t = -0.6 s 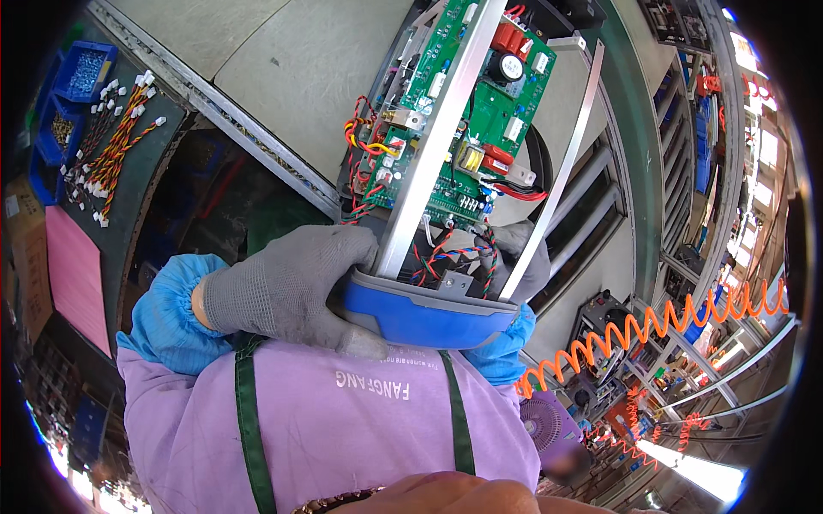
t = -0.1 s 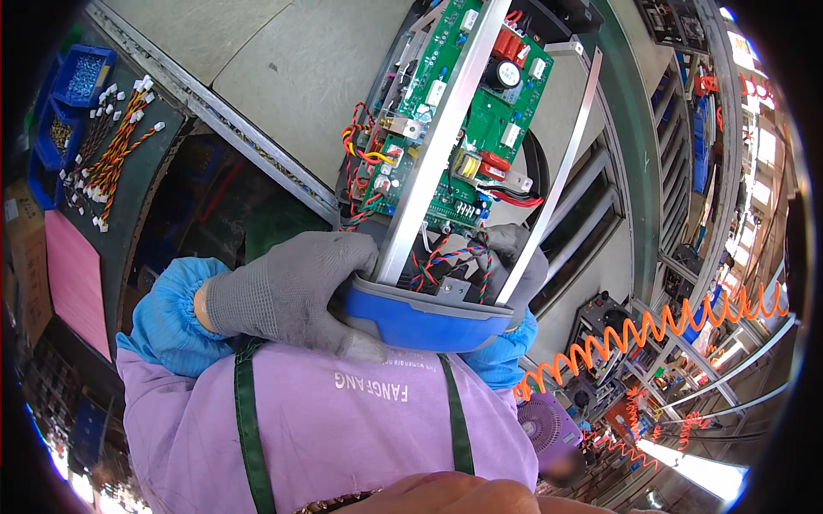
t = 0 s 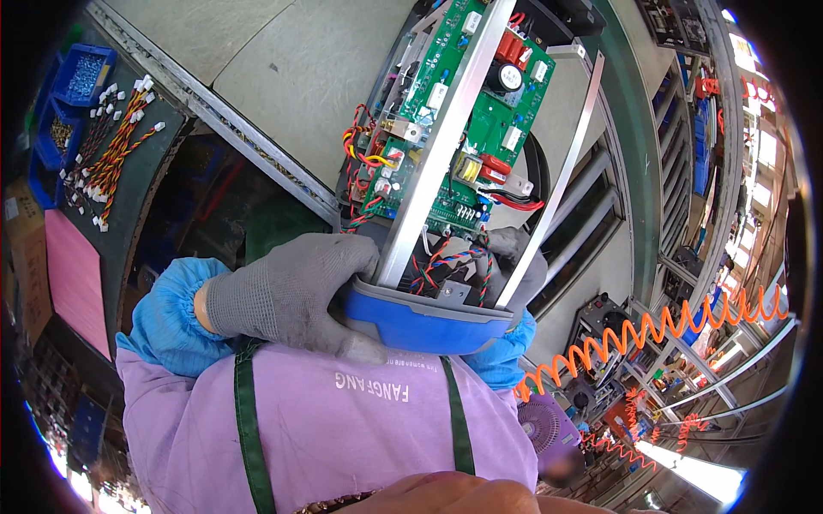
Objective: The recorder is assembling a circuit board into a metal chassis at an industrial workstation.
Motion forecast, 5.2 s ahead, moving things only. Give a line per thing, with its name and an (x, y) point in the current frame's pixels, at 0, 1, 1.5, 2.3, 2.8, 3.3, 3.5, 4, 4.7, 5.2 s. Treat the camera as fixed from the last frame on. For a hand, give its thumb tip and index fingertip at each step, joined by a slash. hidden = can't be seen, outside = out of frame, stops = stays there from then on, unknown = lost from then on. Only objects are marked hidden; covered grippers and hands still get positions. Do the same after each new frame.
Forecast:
metal chassis with green circuit board and blue end panel: (454, 180) (452, 178) (454, 172) (460, 160) (456, 147) (456, 163) (455, 149) (462, 148) (477, 152) (470, 144)
left hand: (373, 370)/(368, 280) (374, 356)/(369, 274) (373, 340)/(365, 266) (375, 335)/(366, 267) (315, 165)/(323, 155) (384, 206)/(420, 151) (323, 158)/(364, 96) (372, 152)/(376, 165) (396, 119)/(414, 144) (380, 126)/(395, 154)
right hand: (474, 249)/(482, 243) (457, 237)/(475, 216) (454, 225)/(451, 191) (414, 295)/(454, 256) (424, 288)/(440, 261) (424, 284)/(436, 259) (426, 283)/(442, 257) (440, 288)/(454, 261) (458, 276)/(477, 255) (440, 258)/(461, 228)

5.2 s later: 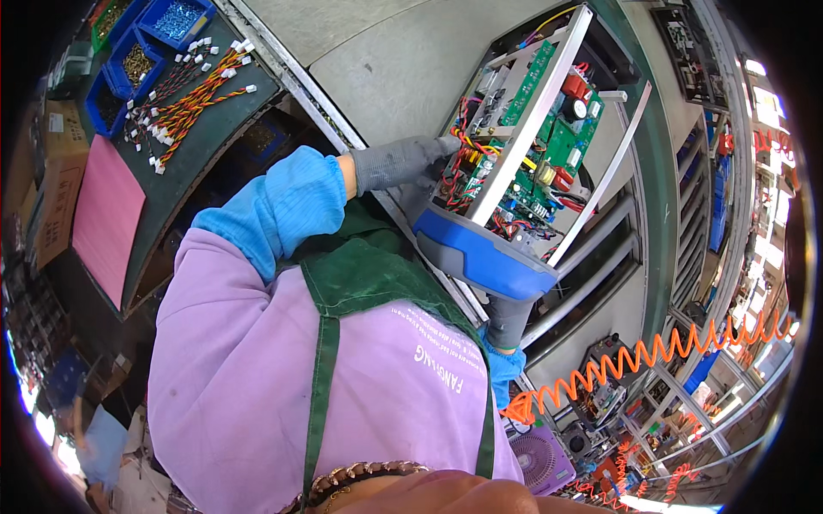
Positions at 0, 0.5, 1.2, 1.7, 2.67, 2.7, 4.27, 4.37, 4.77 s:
metal chassis with green circuit board and blue end panel: (527, 170) (530, 169) (527, 157) (531, 150) (511, 138) (510, 139) (480, 127) (464, 115) (445, 107)
left hand: (458, 140)/(463, 169) (416, 223)/(450, 175) (420, 142)/(430, 109) (520, 127)/(475, 112) (418, 63)/(421, 61) (417, 59)/(421, 55) (474, 103)/(470, 96) unknown
right hand: (487, 265)/(509, 242) (490, 267)/(507, 247) (587, 243)/(596, 228) (572, 178)/(578, 193) (530, 240)/(540, 220) (516, 244)/(526, 223) (443, 238)/(488, 204) (447, 236)/(502, 208) (444, 221)/(469, 198)

